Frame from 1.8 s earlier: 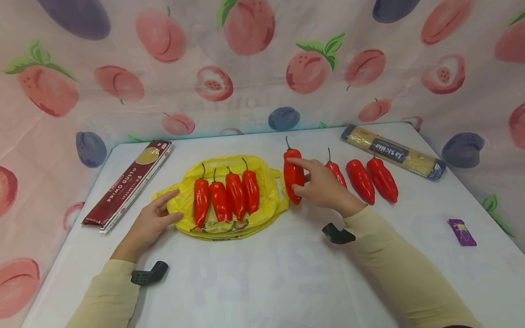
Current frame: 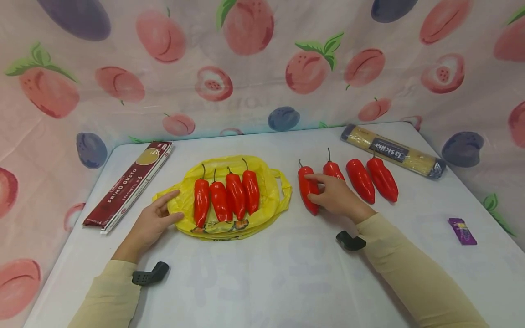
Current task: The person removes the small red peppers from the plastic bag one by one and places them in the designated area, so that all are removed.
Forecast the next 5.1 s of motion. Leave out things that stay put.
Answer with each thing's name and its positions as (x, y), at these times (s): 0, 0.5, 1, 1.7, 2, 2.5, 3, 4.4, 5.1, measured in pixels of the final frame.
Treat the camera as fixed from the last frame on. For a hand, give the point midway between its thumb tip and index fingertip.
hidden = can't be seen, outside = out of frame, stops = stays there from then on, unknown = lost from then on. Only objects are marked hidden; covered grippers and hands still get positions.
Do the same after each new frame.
right hand: (308, 188) (307, 188) (307, 186) (306, 179) (293, 183) (266, 192) (253, 193) (242, 198) (246, 192)

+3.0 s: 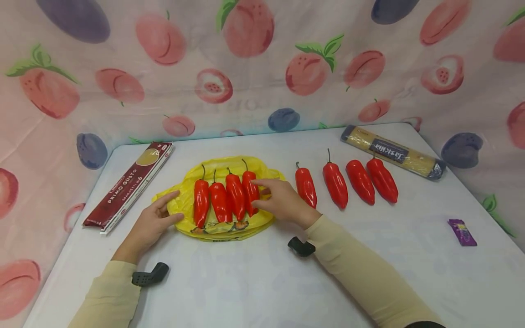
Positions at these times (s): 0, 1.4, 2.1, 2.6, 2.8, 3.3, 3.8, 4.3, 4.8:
small red pepper: (251, 192) (249, 193) (252, 186) (256, 181) (259, 177) (269, 174) (296, 173) (322, 177) (350, 182)
right hand: (252, 194) (242, 198) (246, 193) (251, 182) (253, 177) (265, 174) (291, 173) (318, 177) (345, 182)

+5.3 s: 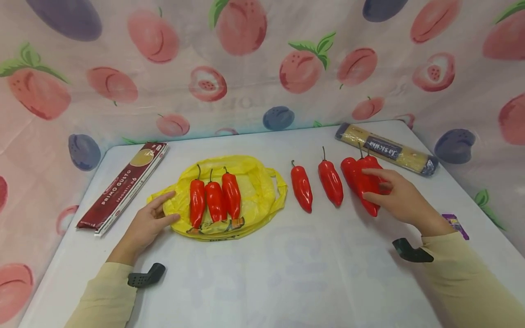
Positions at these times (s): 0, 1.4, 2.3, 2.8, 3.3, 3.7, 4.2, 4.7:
small red pepper: (368, 185) (389, 211) (388, 214) stops
right hand: (363, 184) (389, 206) (387, 210) (387, 209) (387, 207) (389, 204) (385, 194) (356, 187)

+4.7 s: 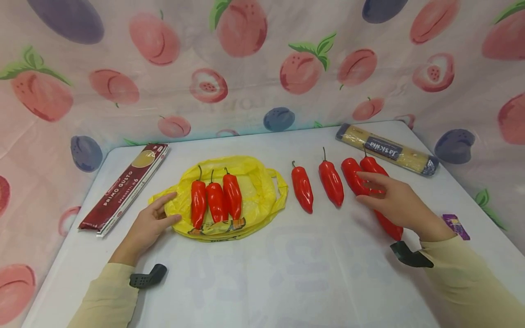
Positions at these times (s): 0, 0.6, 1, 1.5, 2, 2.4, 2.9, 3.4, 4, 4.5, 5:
right hand: (357, 187) (319, 186) (298, 187) (276, 186) (254, 187) (241, 191) (233, 195) (231, 195) stops

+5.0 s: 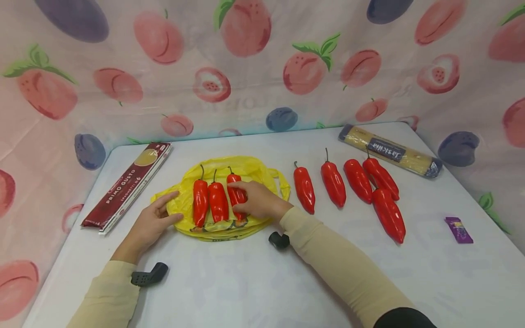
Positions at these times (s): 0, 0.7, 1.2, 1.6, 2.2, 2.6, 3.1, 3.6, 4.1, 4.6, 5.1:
small red pepper: (237, 196) (239, 192) (237, 187) (239, 182) (258, 179) (272, 183) (304, 190) (329, 196) (352, 199) (360, 205) (361, 211)
right hand: (231, 197) (233, 194) (233, 188) (235, 183) (254, 181) (269, 185) (302, 192) (328, 197) (350, 200) (359, 205) (358, 210)

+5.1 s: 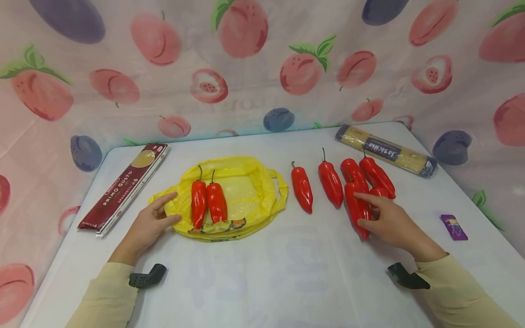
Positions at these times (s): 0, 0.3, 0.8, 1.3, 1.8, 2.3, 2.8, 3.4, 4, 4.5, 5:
right hand: (356, 209) (355, 211) (357, 212) (358, 211) (359, 212) (361, 211) (358, 198) (306, 189) (243, 196) (221, 201) (214, 202)

